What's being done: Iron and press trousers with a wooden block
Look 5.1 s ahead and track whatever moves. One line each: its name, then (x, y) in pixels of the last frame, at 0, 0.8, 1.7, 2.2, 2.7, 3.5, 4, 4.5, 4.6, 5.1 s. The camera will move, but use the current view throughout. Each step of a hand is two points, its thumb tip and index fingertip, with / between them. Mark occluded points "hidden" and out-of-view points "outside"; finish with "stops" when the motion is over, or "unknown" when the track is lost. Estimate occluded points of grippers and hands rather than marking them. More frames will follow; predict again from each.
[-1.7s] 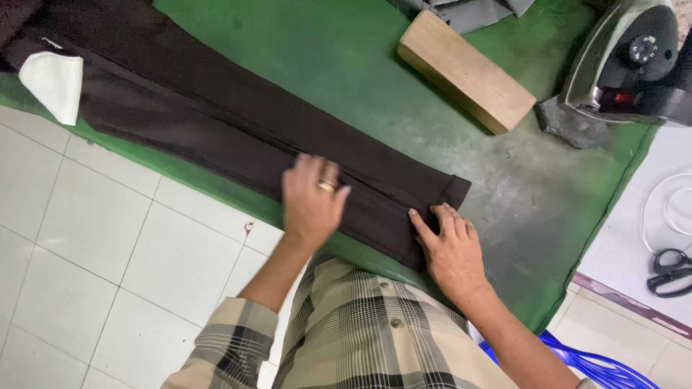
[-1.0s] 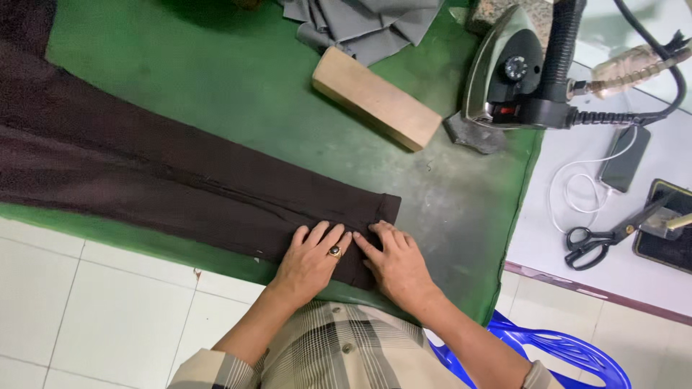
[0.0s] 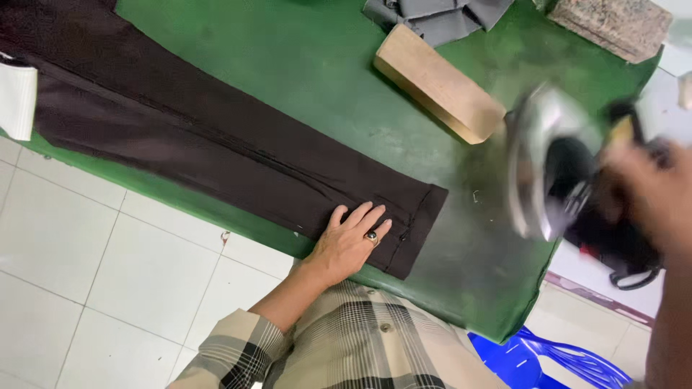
steam iron with black handle: (573, 173) (418, 234) (341, 195) (418, 234) (399, 226) (317, 183) (272, 171) (374, 215) (372, 216) (272, 171)
left hand: (374, 244)/(389, 227) (326, 214)/(330, 193) (227, 164)/(229, 151) (264, 160)/(265, 167) (268, 165)/(267, 168) (251, 158)/(242, 158) (126, 127)/(98, 82) (184, 126)/(193, 109) (220, 145)/(220, 126) (199, 157)/(206, 110)
right hand: (601, 153)/(610, 181) (399, 252)/(428, 248) (309, 208)/(343, 193) (398, 254)/(434, 241) (375, 246)/(409, 236) (278, 186)/(317, 179) (223, 173)/(265, 160) (348, 229)/(384, 224) (345, 225)/(385, 230) (224, 177)/(267, 180)

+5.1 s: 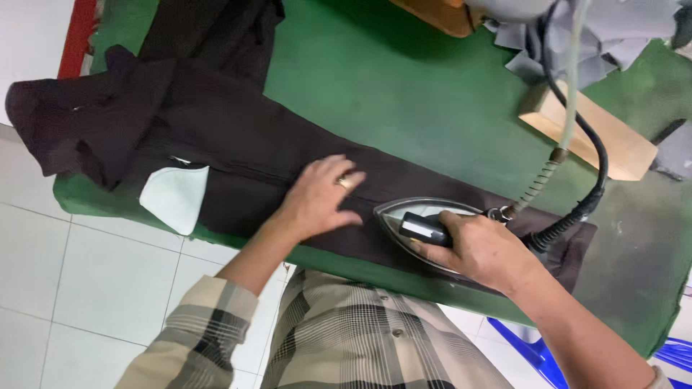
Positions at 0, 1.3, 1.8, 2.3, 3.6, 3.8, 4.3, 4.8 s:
steam iron with black handle: (438, 232) (348, 189) (320, 180) (256, 162) (584, 285) (543, 263) (375, 202) (316, 188)
left hand: (357, 224)/(358, 178) (258, 185)/(251, 134) (225, 186)/(222, 113) (170, 175)/(161, 152) (434, 258)/(453, 203) (407, 236)/(407, 189) (277, 248)/(264, 235) (248, 209)/(244, 203)
right hand: (417, 252)/(453, 248) (327, 219)/(357, 204) (297, 205)/(332, 192) (212, 192)/(253, 176) (569, 313)/(606, 310) (522, 286)/(556, 282) (332, 221)/(364, 208) (286, 207)/(303, 198)

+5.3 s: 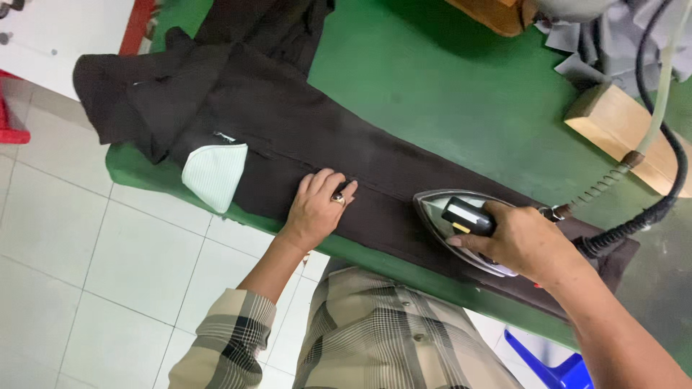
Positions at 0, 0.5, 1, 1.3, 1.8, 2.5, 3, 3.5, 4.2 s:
steam iron with black handle: (476, 227) (440, 216) (367, 182) (322, 163) (461, 218) (610, 293) (602, 297) (622, 302) (643, 310)
wooden block: (633, 138) (633, 138) (633, 138) (633, 138) (633, 138) (568, 133) (335, 177) (419, 205) (397, 196)
left hand: (352, 199)/(357, 189) (345, 200)/(347, 193) (309, 247)/(304, 234) (274, 226)/(265, 217) (433, 115)/(431, 100) (581, 177)/(643, 143) (355, 212)/(375, 184) (443, 246)/(467, 220) (418, 235)/(440, 204)
right hand: (451, 246)/(484, 234) (420, 238)/(455, 219) (332, 191)/(368, 182) (267, 171)/(308, 160) (444, 237)/(454, 224) (605, 319)/(610, 302) (599, 324)/(617, 320) (597, 336)/(634, 327) (624, 337)/(652, 329)

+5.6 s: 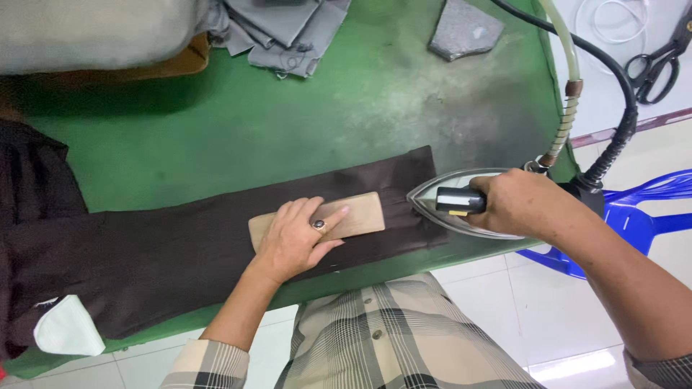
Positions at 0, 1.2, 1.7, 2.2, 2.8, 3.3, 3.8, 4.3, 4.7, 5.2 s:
steam iron with black handle: (478, 202) outside outside (376, 24) stops
wooden block: (317, 221) (397, 197) (395, 201) (339, 140) (243, 104) stops
dark brown trousers: (168, 259) (168, 259) (168, 259) (168, 259) (180, 254) (195, 247) (288, 241) (296, 213) (290, 205) (299, 205)
left hand: (343, 248)/(350, 215) (441, 228)/(427, 164) (432, 234)/(427, 171) (357, 157)/(364, 118) (126, 264)/(126, 258) (139, 310)/(128, 325) (251, 312)/(230, 313) (138, 256)/(136, 249) (116, 198)/(97, 189) (160, 248)/(181, 249)
right hand: (470, 224)/(483, 211) outside outside (504, 103)/(502, 128) (426, 162)/(450, 184) (474, 135)/(492, 151) (459, 163)/(473, 143) (309, 243)/(303, 215) (321, 240)/(333, 194) (274, 163)/(271, 137)

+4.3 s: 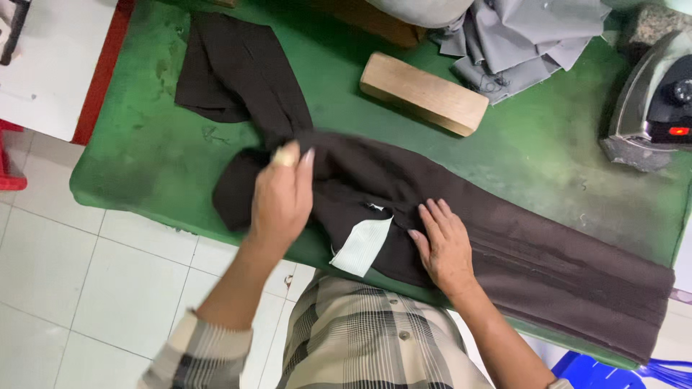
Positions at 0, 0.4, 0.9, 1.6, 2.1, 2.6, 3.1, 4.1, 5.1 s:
left hand: (313, 162)/(306, 155) (322, 106)/(312, 90) (297, 165)/(296, 176) (246, 231)/(229, 227) (308, 176)/(294, 166) (292, 147)/(271, 129) (373, 233)/(370, 216) (383, 232)/(389, 219) (389, 239)/(397, 221)
right hand: (411, 237)/(422, 211) (417, 241)/(449, 209) (414, 154)/(423, 133) (418, 173)/(424, 166) (412, 221)/(410, 204) (382, 256)/(384, 224) (385, 259)/(384, 229) (419, 266)/(436, 233) (415, 169)/(424, 157)

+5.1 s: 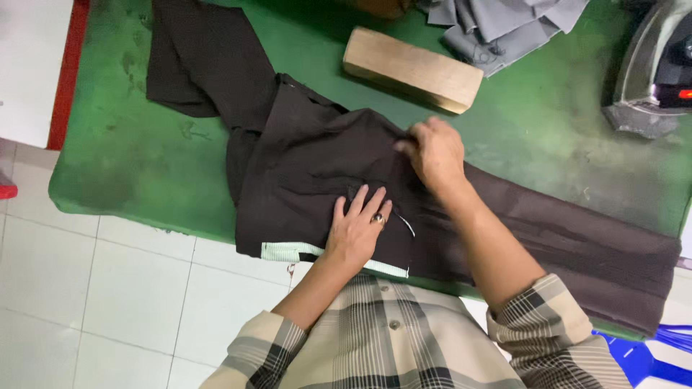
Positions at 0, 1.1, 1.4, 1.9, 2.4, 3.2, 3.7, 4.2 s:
steam iron with black handle: (660, 63) (660, 63) (660, 63) (660, 63) (660, 63) (660, 63) (665, 88) (672, 118)
left hand: (383, 224)/(390, 206) (387, 186)/(391, 172) (379, 162)/(366, 140) (412, 241)/(413, 194) (399, 258)/(409, 199) (453, 259)/(448, 222) (416, 237)/(394, 207) (411, 232)/(386, 204)
right hand: (406, 149)/(414, 136) (383, 224)/(383, 198) (383, 222)/(384, 195) (541, 236)/(563, 220) (577, 273)/(628, 254) (474, 268)/(505, 238) unknown

